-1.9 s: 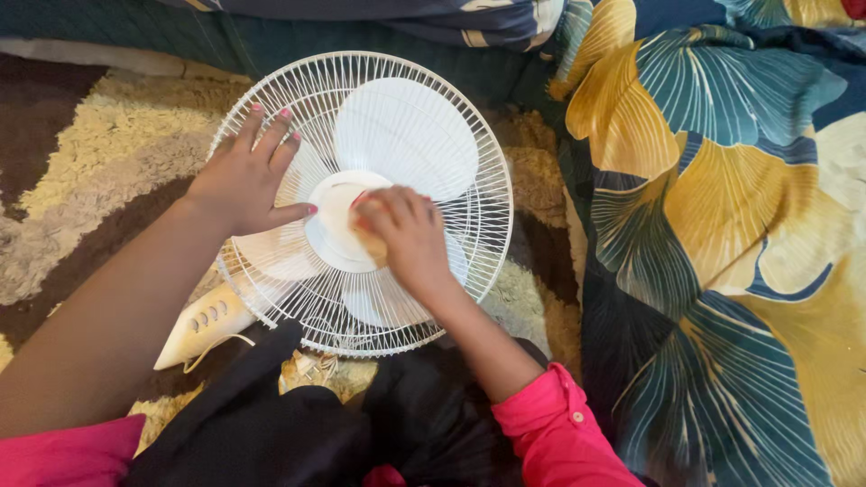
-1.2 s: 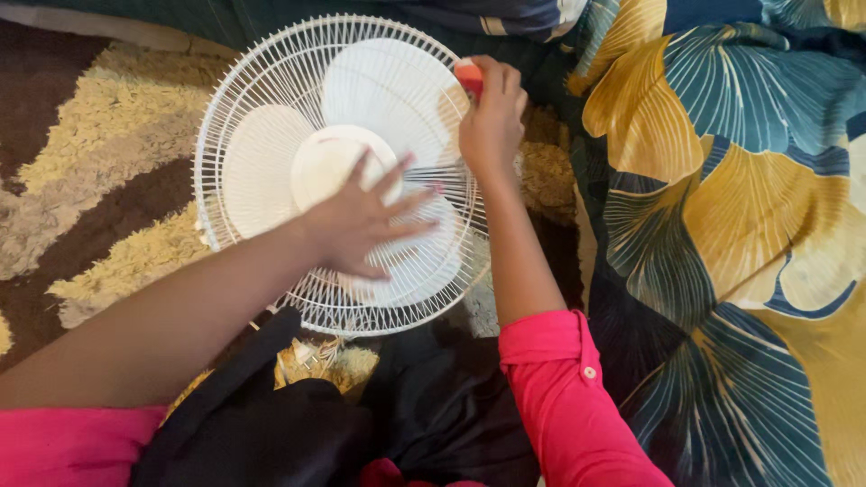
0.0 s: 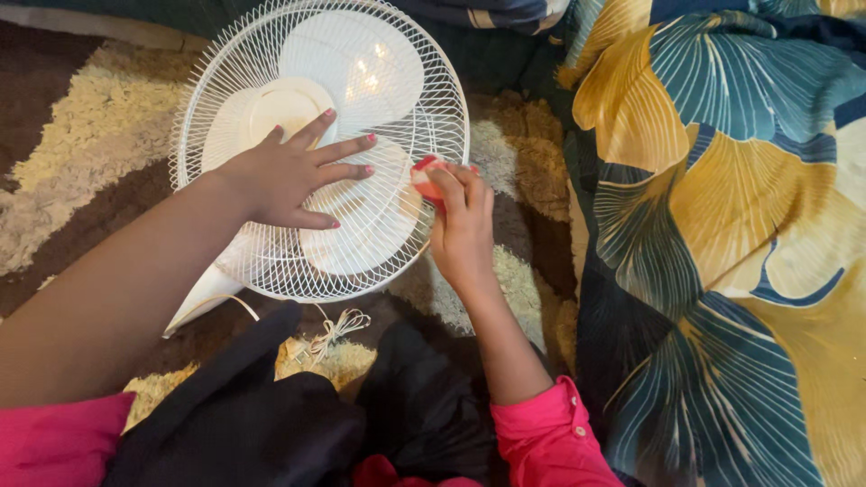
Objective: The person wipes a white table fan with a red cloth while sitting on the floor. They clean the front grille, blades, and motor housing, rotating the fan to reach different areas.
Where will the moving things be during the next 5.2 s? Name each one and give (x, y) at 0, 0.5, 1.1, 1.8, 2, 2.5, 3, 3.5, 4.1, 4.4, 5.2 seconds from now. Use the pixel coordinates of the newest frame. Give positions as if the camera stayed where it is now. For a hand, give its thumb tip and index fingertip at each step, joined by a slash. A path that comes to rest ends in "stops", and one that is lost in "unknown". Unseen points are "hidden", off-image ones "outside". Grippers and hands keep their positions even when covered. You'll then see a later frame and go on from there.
white table fan: (318, 160) (318, 156) (309, 149) (307, 141) (301, 137) (304, 132) (313, 160) (309, 171) (318, 214) (304, 185) (338, 136)
red cloth: (428, 179) (442, 195) (404, 206) (424, 201) (424, 198) (402, 171) (403, 193) (405, 194) (418, 235) (419, 224) (447, 180)
left hand: (333, 229)/(374, 171) (390, 295)/(421, 225) (356, 279)/(385, 213) (281, 254)/(306, 154) (265, 245)/(289, 137) (289, 241)/(290, 143) (254, 242)/(283, 145) (350, 302)/(367, 284) (344, 291)/(344, 283) (363, 261)/(361, 250) (368, 240)/(332, 218)
right hand: (443, 207)/(435, 172) (445, 213)/(450, 188) (400, 224)/(404, 204) (421, 205)/(435, 186) (420, 200)/(434, 183) (396, 180)/(403, 152) (392, 197)/(395, 181) (395, 196)/(398, 180) (408, 238)/(411, 223) (406, 230)/(412, 210) (431, 182)/(443, 163)

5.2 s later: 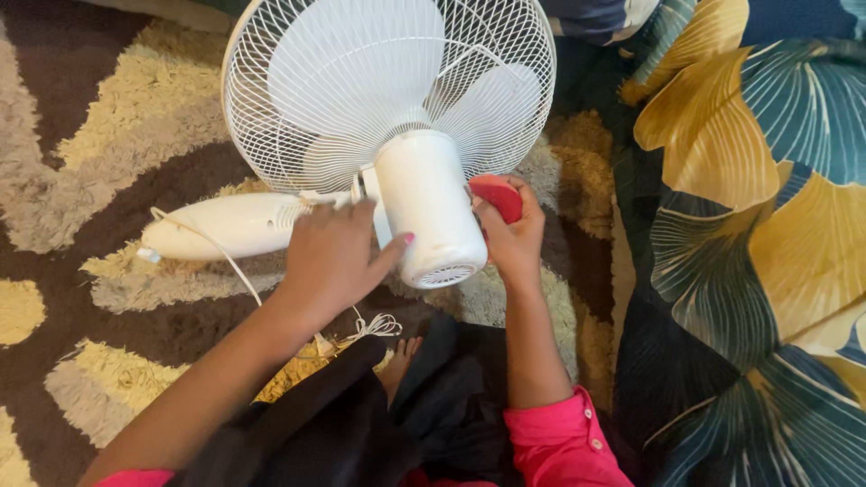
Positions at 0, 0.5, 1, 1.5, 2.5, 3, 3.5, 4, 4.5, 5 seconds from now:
white table fan: (390, 142) (379, 129) (372, 124) (372, 120) (354, 117) (359, 121) (376, 134) (382, 140) (386, 142) (385, 150)
red cloth: (495, 198) (473, 179) (420, 110) (415, 131) (418, 162) (385, 157) (376, 154) (416, 214) (368, 163) (383, 217)
left hand: (412, 255)/(373, 226) (441, 254)/(426, 156) (443, 241)/(403, 141) (438, 230)/(383, 132) (434, 245)/(458, 169) (400, 243)/(387, 162) (371, 185)/(375, 152) (404, 246)/(412, 226) (356, 179)/(358, 165) (377, 239)/(374, 225)
right hand: (479, 199)/(493, 180) (459, 181)/(475, 161) (436, 121)/(433, 80) (433, 157)/(415, 128) (398, 183)/(456, 137) (388, 210)/(449, 158) (407, 228)/(445, 191) (453, 231)/(461, 213) (440, 231)/(453, 214) (457, 230)/(459, 218)

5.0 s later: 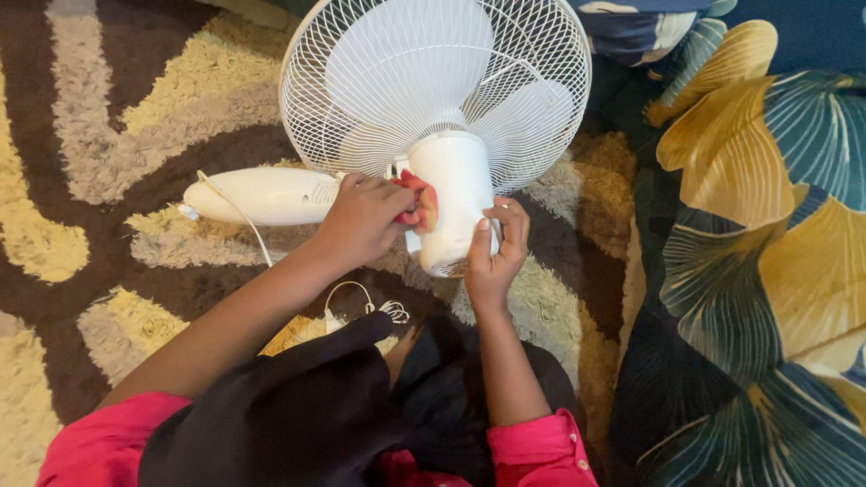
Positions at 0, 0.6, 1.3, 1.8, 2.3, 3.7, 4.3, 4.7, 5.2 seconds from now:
white table fan: (426, 138) (432, 139) (417, 137) (403, 136) (395, 138) (410, 148) (401, 176) (418, 175) (428, 164)
red cloth: (415, 202) (303, 181) (306, 184) (309, 193) (287, 221) (279, 178) (296, 61) (360, 58) (408, 52)
left hand: (406, 222)/(406, 208) (292, 205)/(306, 159) (311, 181)/(294, 162) (317, 191)/(302, 168) (285, 218)/(281, 197) (296, 228)/(302, 199) (335, 263)/(315, 211) (352, 244)/(326, 191) (365, 241)/(335, 196)
right hand: (484, 222)/(487, 211) (508, 198)/(498, 179) (503, 190)/(501, 179) (484, 190)/(490, 178) (359, 191)/(380, 182) (284, 176)/(285, 159) (272, 73)/(301, 31) (356, 69)/(371, 27) (414, 69)/(420, 30)

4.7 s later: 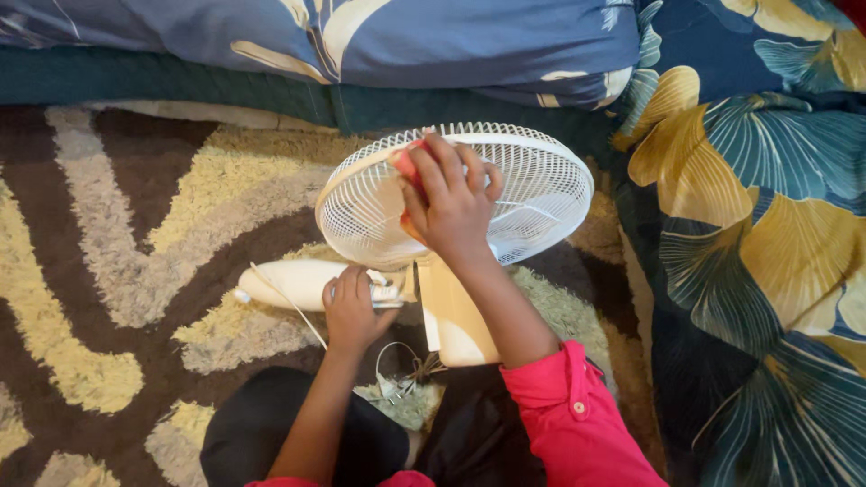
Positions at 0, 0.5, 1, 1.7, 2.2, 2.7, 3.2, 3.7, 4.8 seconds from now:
white table fan: (440, 237) (447, 226) (442, 213) (451, 215) (441, 223) (440, 217) (434, 208) (426, 202) (427, 202)
red cloth: (407, 173) (438, 158) (424, 174) (428, 209) (528, 147) (476, 177) (538, 142) (478, 164) (473, 195)
left hand: (395, 309)/(365, 269) (408, 304)/(376, 272) (404, 286)/(371, 259) (465, 100)/(462, 86) (428, 115)/(432, 100) (439, 100)/(439, 90) (412, 92)/(413, 80) (398, 88)/(395, 74) (436, 156)/(397, 112)
right hand: (404, 180)/(415, 151) (443, 168)/(447, 142) (425, 213)/(426, 169) (440, 225)/(427, 201) (525, 175)/(535, 135) (479, 208)/(478, 176) (534, 173)/(539, 143) (481, 190)/(481, 165) (477, 223)/(473, 195)

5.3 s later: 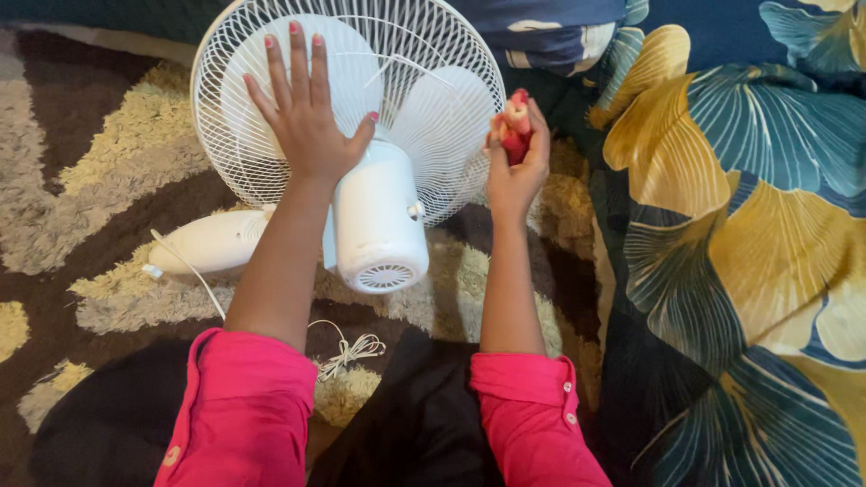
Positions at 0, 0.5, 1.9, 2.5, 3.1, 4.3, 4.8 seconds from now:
white table fan: (352, 156) (359, 136) (360, 130) (361, 129) (343, 116) (318, 87) (319, 94)
red cloth: (513, 127) (445, 141) (428, 179) (425, 231) (455, 185) (428, 152) (441, 197)
left hand: (368, 115)/(315, 47) (385, 107)/(338, 24) (424, 160)/(402, 137) (420, 152)/(399, 135) (406, 165)/(386, 142) (398, 175)/(379, 144) (393, 188)/(375, 158)
right hand: (491, 135)/(522, 107) (427, 161)/(452, 129) (419, 214)/(420, 175) (421, 240)/(419, 224) (438, 197)/(471, 173) (413, 187)/(413, 159) (438, 210)/(447, 182)

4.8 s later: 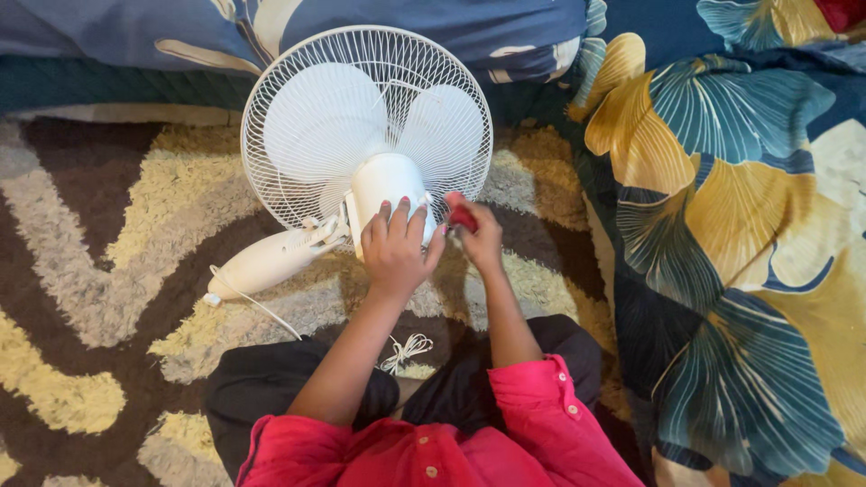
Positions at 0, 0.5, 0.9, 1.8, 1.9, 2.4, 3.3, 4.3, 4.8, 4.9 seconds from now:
white table fan: (365, 165) (371, 165) (369, 160) (366, 169) (363, 170) (364, 176) (370, 179) (400, 178) stops
red cloth: (460, 214) (460, 95) (470, 135) (447, 159) (413, 142) (381, 187) (405, 293) (439, 254) (435, 281) (422, 301)
left hand: (438, 228)/(419, 207) (431, 243)/(414, 222) (430, 243)/(415, 222) (427, 249)/(389, 199) (422, 257)/(381, 206) (423, 275)/(372, 219) (408, 273)/(376, 227) (437, 313)/(409, 275) (415, 338)/(408, 316) (424, 330)/(413, 310)
right hand: (460, 225)/(463, 200) (461, 116)/(465, 79) (468, 160)/(475, 131) (454, 176)/(453, 149) (420, 158)/(414, 130) (383, 205)/(382, 176) (416, 326)/(403, 287) (465, 292)/(439, 263) (444, 309)/(431, 282) (433, 331)/(419, 301)

